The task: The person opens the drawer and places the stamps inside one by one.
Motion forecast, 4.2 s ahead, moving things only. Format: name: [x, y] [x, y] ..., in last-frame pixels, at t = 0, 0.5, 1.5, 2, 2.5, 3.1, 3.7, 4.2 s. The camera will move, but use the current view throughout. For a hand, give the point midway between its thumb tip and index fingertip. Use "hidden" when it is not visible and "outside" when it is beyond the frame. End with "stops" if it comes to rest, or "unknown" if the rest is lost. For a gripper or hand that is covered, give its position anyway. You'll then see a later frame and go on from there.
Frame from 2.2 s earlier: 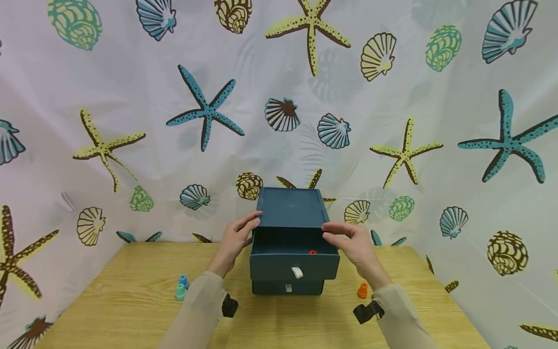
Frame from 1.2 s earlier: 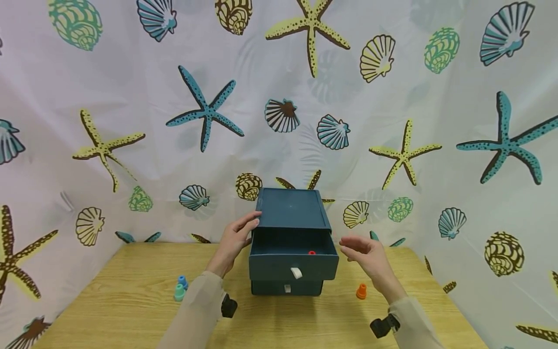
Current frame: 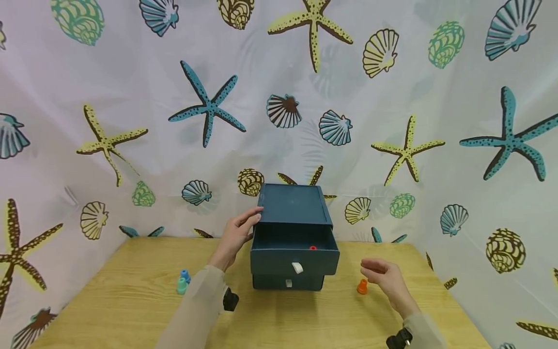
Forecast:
orange stamp: [362, 287] [362, 287] [361, 287] [362, 286] [358, 277] [349, 261] [349, 256] [350, 253]
right hand: [339, 254] [339, 256] [338, 272] [338, 271] [334, 260] [325, 249] [326, 245] [327, 243]

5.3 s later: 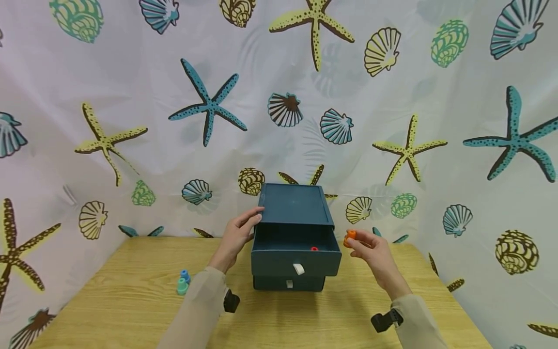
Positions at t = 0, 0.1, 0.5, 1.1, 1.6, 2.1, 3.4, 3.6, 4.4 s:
orange stamp: [350, 238] [349, 237] [346, 227] [332, 216] [317, 215] [306, 216] [299, 239] stops
right hand: [326, 229] [326, 227] [322, 221] [309, 213] [295, 214] [284, 215] [279, 219] [281, 217] [300, 218]

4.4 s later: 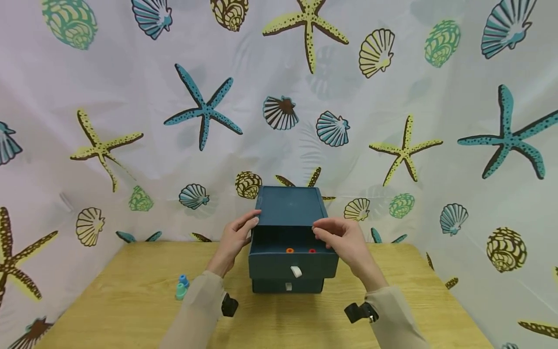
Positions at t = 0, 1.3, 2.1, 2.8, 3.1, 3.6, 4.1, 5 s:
dark blue drawer with white pull tab: [293, 261] [293, 261] [292, 262] [292, 256] [292, 253] [292, 248] [292, 245] [291, 240]
right hand: [297, 221] [294, 250] [283, 260] [280, 256] [281, 251] [280, 247] [279, 242] [278, 238]

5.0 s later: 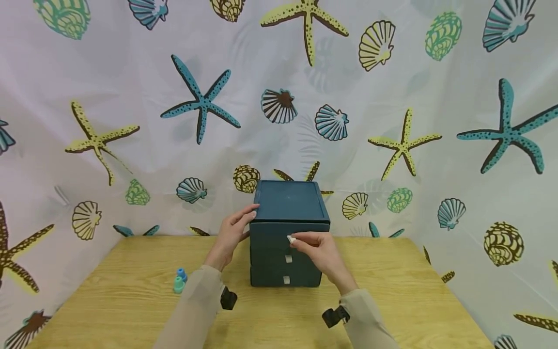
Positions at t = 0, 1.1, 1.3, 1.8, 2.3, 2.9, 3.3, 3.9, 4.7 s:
left hand: [245, 204] [246, 204] [245, 204] [245, 204] [241, 208] [243, 233] [255, 248] [272, 252] [277, 252]
right hand: [276, 232] [277, 229] [281, 229] [304, 221] [313, 214] [307, 206] stops

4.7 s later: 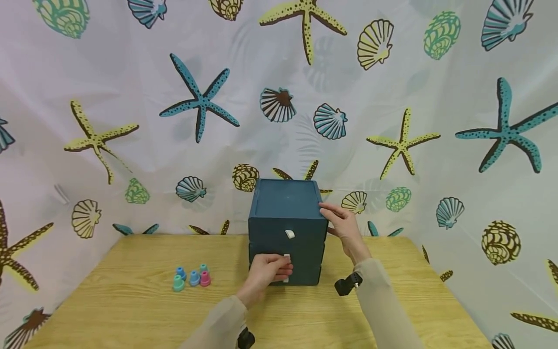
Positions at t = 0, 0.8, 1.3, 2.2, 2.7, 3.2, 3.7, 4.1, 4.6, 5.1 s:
dark blue drawer with white pull tab: [286, 255] [286, 264] [287, 268] [288, 274] stops
left hand: [275, 250] [276, 262] [277, 269] [277, 279] [279, 281] [275, 284] [257, 281] [243, 276] [230, 270] [211, 263]

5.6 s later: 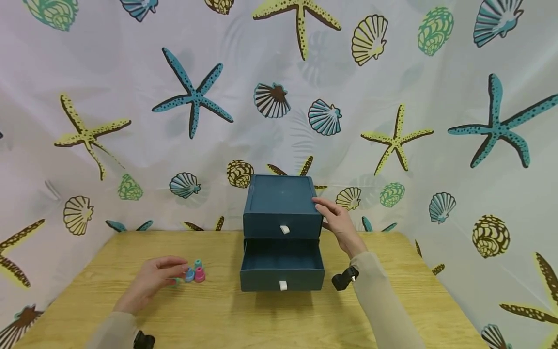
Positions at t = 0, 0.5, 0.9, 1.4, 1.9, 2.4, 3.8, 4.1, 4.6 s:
mint green stamp: [173, 280] [173, 280] [173, 280] [173, 280] [173, 281] [177, 274] [191, 253] [197, 248] [207, 246]
left hand: [184, 253] [171, 250] [171, 257] [175, 263] [174, 266] [177, 261] [189, 242] [194, 238] [202, 237]

